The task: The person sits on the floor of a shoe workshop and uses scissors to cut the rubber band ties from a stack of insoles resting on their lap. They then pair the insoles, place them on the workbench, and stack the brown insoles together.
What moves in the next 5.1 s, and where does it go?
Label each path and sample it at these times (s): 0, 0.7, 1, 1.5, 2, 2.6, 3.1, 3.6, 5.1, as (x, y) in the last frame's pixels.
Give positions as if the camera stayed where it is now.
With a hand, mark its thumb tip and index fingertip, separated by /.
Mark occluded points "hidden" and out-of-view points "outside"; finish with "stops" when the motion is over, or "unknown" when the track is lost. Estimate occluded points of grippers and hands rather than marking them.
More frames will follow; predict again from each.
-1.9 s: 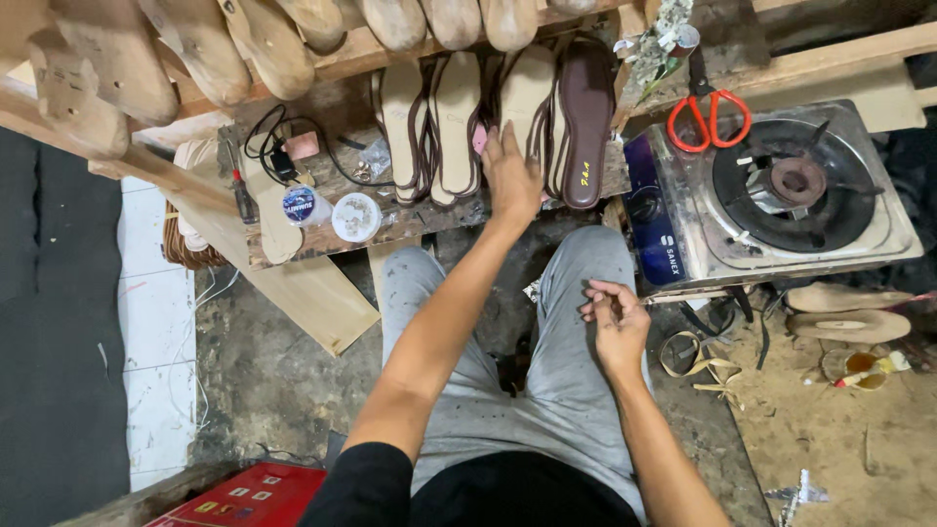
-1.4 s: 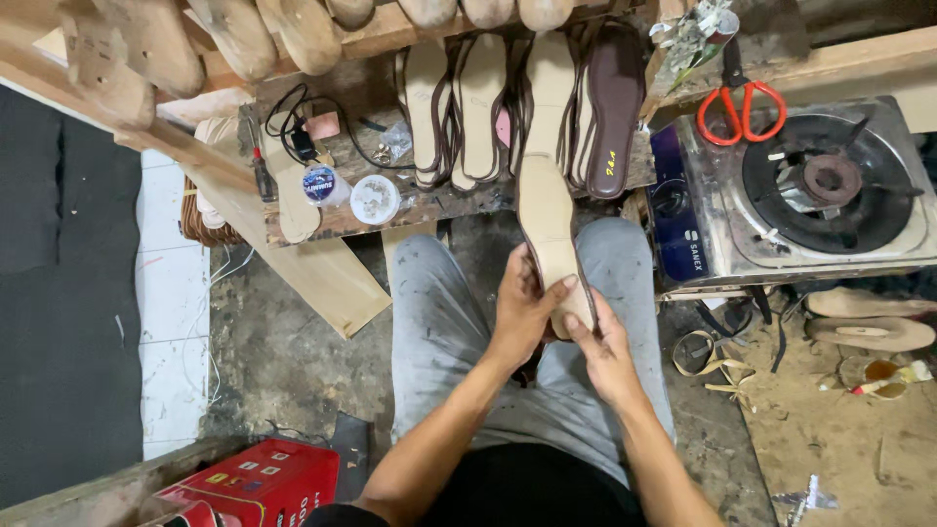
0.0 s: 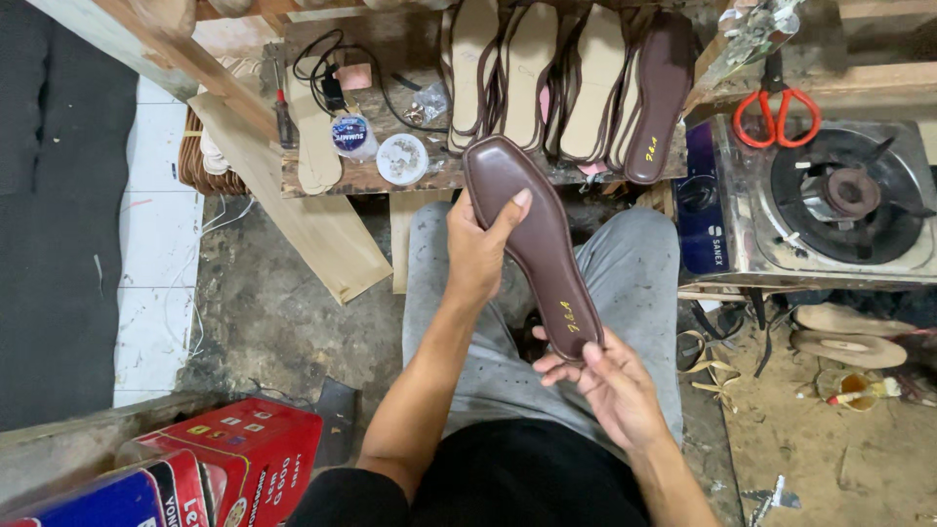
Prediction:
brown insole with beige underside: (533, 244) (533, 241) (513, 238) (590, 145) (598, 61) stops
left hand: (524, 195)/(516, 177) (476, 193)/(525, 146) (448, 192)/(499, 145) (457, 261)/(443, 228) (448, 253)/(432, 218) (471, 196)/(444, 164) (482, 261)/(461, 221) (575, 278)/(585, 268) (634, 291)/(650, 268)
right hand: (599, 343)/(560, 318) (583, 357)/(552, 323) (560, 347)/(531, 320) (581, 240)/(573, 234) (578, 186)/(584, 165) (613, 250)/(677, 226) (618, 221)/(675, 193) (602, 288)/(620, 247) (677, 277)/(685, 254)

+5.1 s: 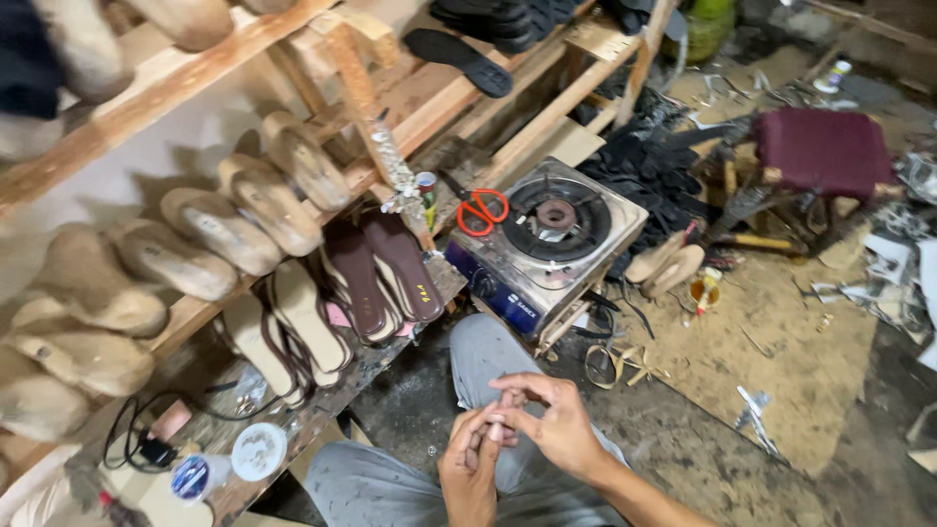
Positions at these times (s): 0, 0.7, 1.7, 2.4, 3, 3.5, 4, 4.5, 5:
left hand: (497, 430)/(491, 403) (476, 424)/(477, 425) (459, 433)/(467, 426) (446, 400)/(448, 392) (384, 292)/(347, 280) (347, 300)/(329, 279) (384, 431)/(370, 409) outside/(333, 518) outside/(331, 518)
right hand: (504, 405)/(496, 383) (495, 409)/(483, 373) (486, 430)/(477, 383) (495, 407)/(486, 372) (514, 384)/(505, 363) (509, 383)/(501, 364) (494, 358)/(488, 340) (404, 330)/(399, 281) (402, 331)/(403, 284)

